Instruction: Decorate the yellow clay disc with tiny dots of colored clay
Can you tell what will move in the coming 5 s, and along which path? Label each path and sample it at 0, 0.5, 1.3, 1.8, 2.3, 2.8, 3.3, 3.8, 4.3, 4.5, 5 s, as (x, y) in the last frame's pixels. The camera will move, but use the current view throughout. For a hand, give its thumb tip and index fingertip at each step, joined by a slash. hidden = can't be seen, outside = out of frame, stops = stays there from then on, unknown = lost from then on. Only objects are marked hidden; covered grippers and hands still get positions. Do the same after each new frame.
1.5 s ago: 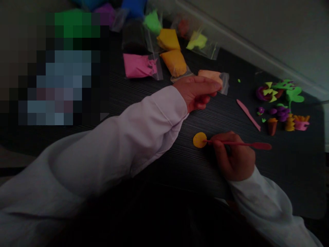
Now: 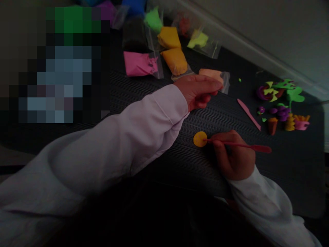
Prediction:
thin pink sculpting tool with paddle end: (239, 145) (240, 145) (237, 144) (242, 147) (236, 148) (238, 151) (238, 146) (237, 114) (247, 121) stops
left hand: (225, 84)/(221, 88) (227, 84)/(221, 88) (229, 84)/(221, 88) (229, 84)/(221, 88) (222, 83)/(220, 88) (221, 85)/(220, 88) (222, 83)/(218, 86) (220, 88)/(217, 88) (218, 92)/(214, 84) stops
right hand: (215, 144)/(212, 144) (216, 144)/(212, 143) (214, 144)/(211, 144) (215, 146)/(213, 146) (214, 149)/(212, 149) (214, 151)/(212, 150) (217, 146)/(214, 145) (237, 122)/(238, 114) (215, 152)/(209, 134) (210, 156)/(204, 136) (208, 155)/(205, 134)

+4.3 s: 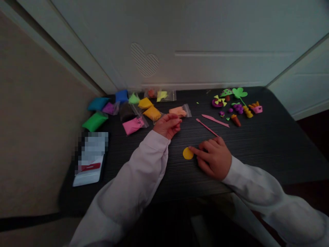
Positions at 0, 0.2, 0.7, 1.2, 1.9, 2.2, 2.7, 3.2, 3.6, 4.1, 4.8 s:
left hand: (180, 121)/(177, 117) (180, 121)/(177, 117) (180, 121)/(177, 117) (184, 125)/(181, 118) (188, 131)/(185, 117) stops
right hand: (200, 158)/(190, 147) (197, 162)/(189, 150) (196, 162)/(189, 149) (193, 128)/(189, 119) (192, 131)/(189, 129) (197, 128)/(195, 125) (206, 119)/(205, 119) (194, 129)/(192, 127) (193, 134)/(189, 130) (193, 130)/(193, 130) (203, 118)/(202, 120)

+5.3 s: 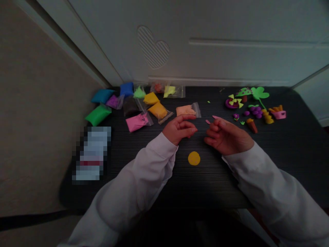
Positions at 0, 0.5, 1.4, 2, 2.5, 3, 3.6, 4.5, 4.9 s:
right hand: (218, 123)/(216, 124) (220, 122)/(220, 124) (220, 122)/(219, 123) (222, 120)/(221, 125) (225, 122)/(224, 122) (226, 126)/(224, 125) (226, 131)/(227, 130) (228, 128)/(225, 129) (225, 131)/(222, 131)

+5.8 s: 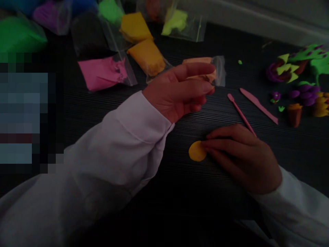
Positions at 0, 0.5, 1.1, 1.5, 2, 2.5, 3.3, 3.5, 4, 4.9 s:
thin pink sculpting tool with paddle end: (243, 117) (243, 117) (243, 117) (243, 117) (243, 117) (243, 117) (243, 117) (237, 113) (291, 110) (253, 151)
right hand: (212, 152)/(203, 146) (212, 151)/(201, 143) (220, 159)/(201, 145) (220, 159)/(201, 145) (219, 160)/(201, 146) (224, 162)/(206, 152) (231, 146)/(225, 131) (241, 125)/(245, 114) (269, 121)/(278, 101) (223, 147)/(218, 149)

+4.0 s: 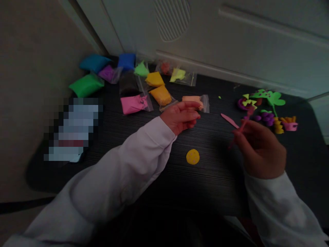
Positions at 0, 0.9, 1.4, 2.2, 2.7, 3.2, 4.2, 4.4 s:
thin pink sculpting tool with paddle end: (241, 129) (220, 150) (221, 150) (223, 148) (223, 146) (222, 147) (234, 124) (222, 126)
right hand: (235, 135)/(239, 123) (208, 152)/(206, 153) (210, 152)/(205, 152) (210, 150)/(207, 152) (211, 149)/(207, 150) (211, 149)/(207, 150) (229, 131)/(226, 129) (221, 134)/(221, 125)

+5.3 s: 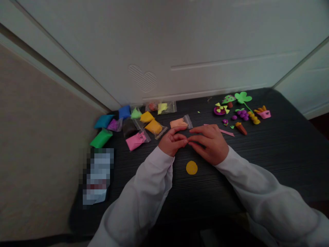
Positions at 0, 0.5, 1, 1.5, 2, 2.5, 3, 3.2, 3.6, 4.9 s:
right hand: (193, 144)/(189, 140) (193, 145)/(190, 143) (196, 144)/(193, 142) (201, 142)/(202, 140) (207, 136)/(205, 139) (210, 135)/(207, 141) (212, 143)/(209, 143) (213, 147)/(211, 147) (217, 148)/(214, 150) (217, 142)/(216, 152)

